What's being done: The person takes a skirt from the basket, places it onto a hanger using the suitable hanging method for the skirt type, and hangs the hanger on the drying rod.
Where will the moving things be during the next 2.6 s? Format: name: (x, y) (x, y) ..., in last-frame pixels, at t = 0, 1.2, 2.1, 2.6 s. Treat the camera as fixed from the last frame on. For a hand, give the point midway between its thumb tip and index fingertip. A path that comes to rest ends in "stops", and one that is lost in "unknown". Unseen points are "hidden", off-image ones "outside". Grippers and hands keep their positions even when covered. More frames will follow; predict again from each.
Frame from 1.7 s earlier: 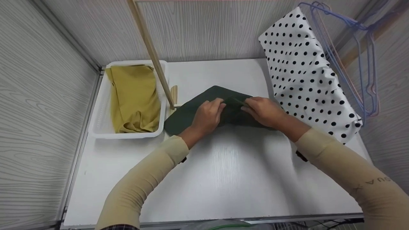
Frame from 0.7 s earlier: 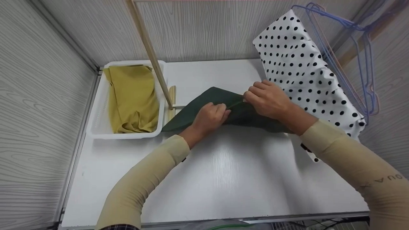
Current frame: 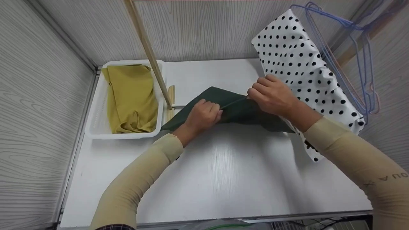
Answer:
dark green skirt: (235, 110) (243, 107) (247, 100) hidden
left hand: (215, 108) (195, 106) (171, 99) unknown
right hand: (248, 91) (266, 78) (282, 68) unknown

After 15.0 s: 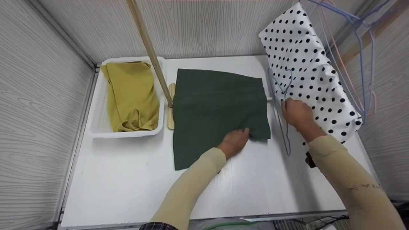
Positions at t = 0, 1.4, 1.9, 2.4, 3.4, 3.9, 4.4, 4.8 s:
dark green skirt: (219, 113) (211, 113) (220, 114) (222, 114) (220, 123) stops
blue plastic hanger: (282, 107) (275, 107) (271, 106) (269, 108) (257, 120) (253, 123) (254, 124) (252, 118)
left hand: (242, 131) (229, 109) (247, 127) (252, 133) (249, 104) (247, 113) (250, 112) (249, 104)
right hand: (284, 102) (278, 98) (271, 97) (266, 98) (254, 120) (259, 118) (263, 123) (263, 122)

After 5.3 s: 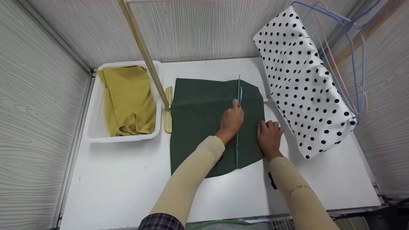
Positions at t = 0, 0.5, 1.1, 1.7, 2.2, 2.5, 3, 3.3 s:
dark green skirt: (215, 123) (213, 119) (219, 124) (222, 127) (221, 126) (221, 124) (226, 108) (235, 100)
blue plastic hanger: (238, 117) (231, 113) (223, 115) (225, 117) (225, 115) (231, 107) (243, 89) (255, 79)
left hand: (237, 102) (229, 98) (221, 100) (223, 102) (225, 96) (225, 91) (197, 96) (180, 101)
right hand: (259, 122) (258, 122) (259, 123) (256, 124) (224, 123) (228, 115) (243, 98) (253, 92)

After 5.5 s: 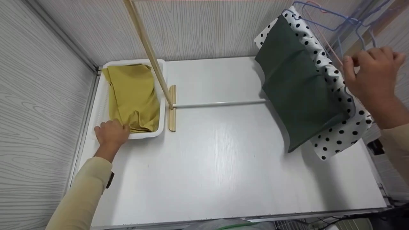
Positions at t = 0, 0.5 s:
mustard yellow garment: (133, 98) (121, 112)

